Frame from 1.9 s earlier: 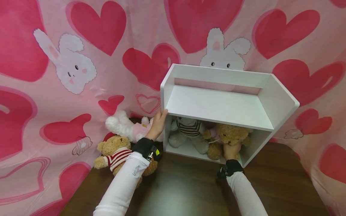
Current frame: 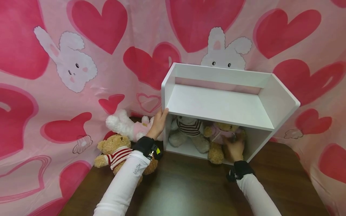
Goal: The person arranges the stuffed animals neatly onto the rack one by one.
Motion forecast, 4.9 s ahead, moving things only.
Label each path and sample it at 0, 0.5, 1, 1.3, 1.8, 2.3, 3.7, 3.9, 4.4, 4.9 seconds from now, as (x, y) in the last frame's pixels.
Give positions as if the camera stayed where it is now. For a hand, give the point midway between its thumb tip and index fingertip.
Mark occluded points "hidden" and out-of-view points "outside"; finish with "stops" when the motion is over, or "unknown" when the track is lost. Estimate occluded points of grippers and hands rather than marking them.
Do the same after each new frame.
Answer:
right hand: (232, 134) (231, 137) (224, 147) (221, 155) (223, 158) (231, 160) (272, 131) (280, 127) (289, 123) (282, 124)

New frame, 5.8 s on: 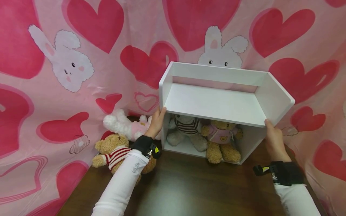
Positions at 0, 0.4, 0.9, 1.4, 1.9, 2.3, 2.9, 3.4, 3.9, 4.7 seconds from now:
left hand: (163, 103) (164, 105) (166, 106) (166, 111) (159, 127) (153, 132) (142, 140) (130, 142) (120, 145) (107, 157)

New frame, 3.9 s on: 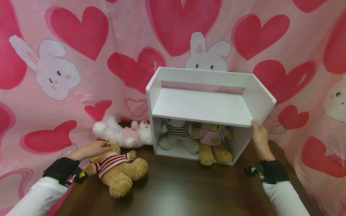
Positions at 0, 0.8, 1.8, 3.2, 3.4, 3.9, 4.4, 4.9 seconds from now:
brown teddy bear in red-striped sweater: (112, 164) (112, 164) (112, 165) (112, 168) (113, 165) (115, 155) (123, 151) (135, 147)
left hand: (110, 151) (96, 165) (102, 169) (101, 173) (101, 170) (104, 157) (114, 149) (128, 146)

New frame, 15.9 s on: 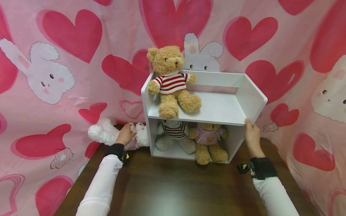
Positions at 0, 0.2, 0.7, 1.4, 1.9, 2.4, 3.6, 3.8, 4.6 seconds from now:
white teddy bear in pink shirt: (125, 137) (125, 137) (123, 138) (122, 141) (122, 142) (121, 143) (119, 149) (118, 150) (118, 152)
left hand: (132, 130) (132, 129) (134, 136) (132, 141) (132, 143) (132, 143) (131, 148) stops

